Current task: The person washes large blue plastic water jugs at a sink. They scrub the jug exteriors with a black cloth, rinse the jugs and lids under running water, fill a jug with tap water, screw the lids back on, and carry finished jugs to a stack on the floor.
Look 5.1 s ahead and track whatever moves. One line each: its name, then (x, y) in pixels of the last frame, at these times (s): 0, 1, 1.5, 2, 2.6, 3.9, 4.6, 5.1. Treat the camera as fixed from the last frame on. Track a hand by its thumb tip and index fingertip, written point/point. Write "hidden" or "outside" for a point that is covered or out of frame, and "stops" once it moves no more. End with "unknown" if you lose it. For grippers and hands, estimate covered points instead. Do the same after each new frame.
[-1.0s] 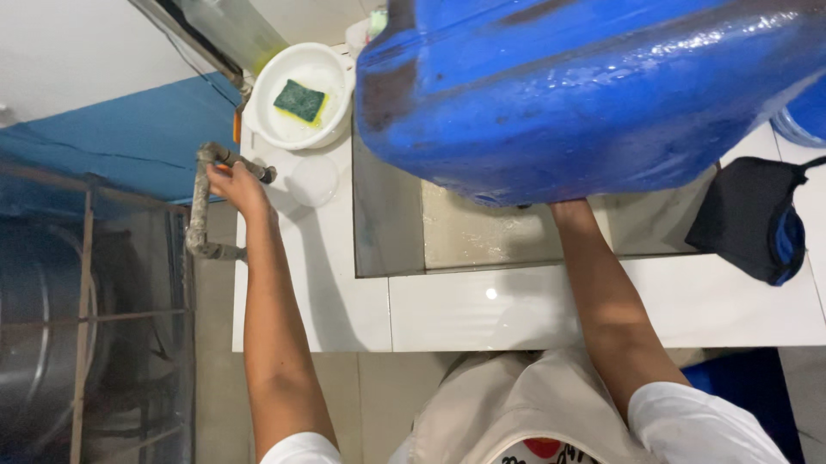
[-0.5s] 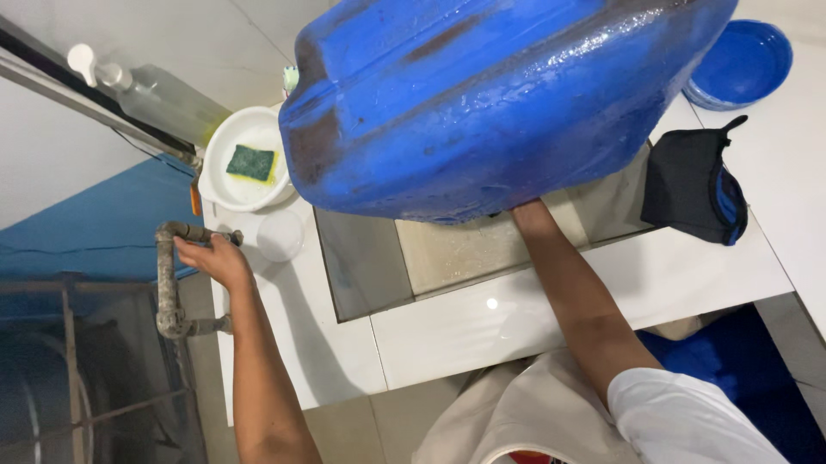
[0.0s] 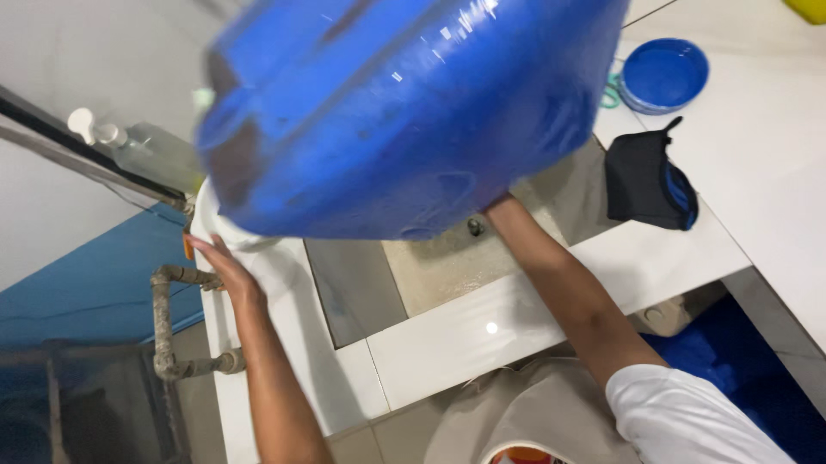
blue plastic water jug: (413, 116) (447, 204) (438, 246) (438, 258) (474, 213) stops
round blue jug lid: (663, 75) (663, 75) (665, 70) (429, 103) (433, 162) (423, 256) (423, 256) hidden
black and blue cloth: (649, 179) (649, 179) (649, 179) (649, 179) (649, 179) (622, 152) (552, 142) (662, 180)
orange valve handle: (203, 288) (235, 284) (235, 284) (235, 284) (235, 284) (235, 284) (235, 284) hidden
left hand: (225, 230)/(214, 226) (423, 187)/(415, 153) (392, 269)/(388, 251) (375, 287)/(376, 260) (460, 199)/(429, 130) (636, 159)/(644, 140) (576, 178)/(566, 180) (658, 156)/(640, 150)
right hand: (441, 159)/(426, 144) (465, 161)/(463, 142) (633, 102)/(638, 81) (447, 132)/(440, 127) (448, 136)/(432, 140) (636, 149)/(630, 114) (543, 123)/(542, 136) (701, 179)/(700, 166)

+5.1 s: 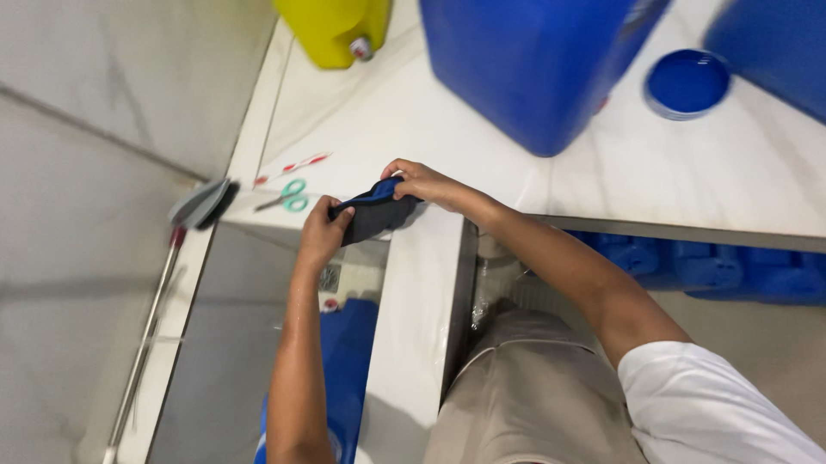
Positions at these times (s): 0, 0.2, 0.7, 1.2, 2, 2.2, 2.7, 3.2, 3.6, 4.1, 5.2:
black and blue cloth: (374, 211) (420, 179) (465, 161) (565, 179) (600, 103) outside outside outside outside (681, 6) outside
left hand: (352, 207)/(341, 211) (379, 175)/(364, 181) (409, 147)/(447, 139) (532, 143)/(544, 136) (498, 50)/(457, 17) (512, 52)/(466, 9) (511, 69)/(462, 26) (511, 80)/(465, 36) (511, 84)/(465, 39) (549, 79)/(513, 37) outside
right hand: (386, 194)/(380, 186) (433, 167)/(435, 160) (480, 180)/(457, 162) (574, 156)/(533, 160) (526, 135)/(575, 88) (594, 26)/outside outside outside (526, 7)/(504, 5) (635, 53)/(665, 3) outside

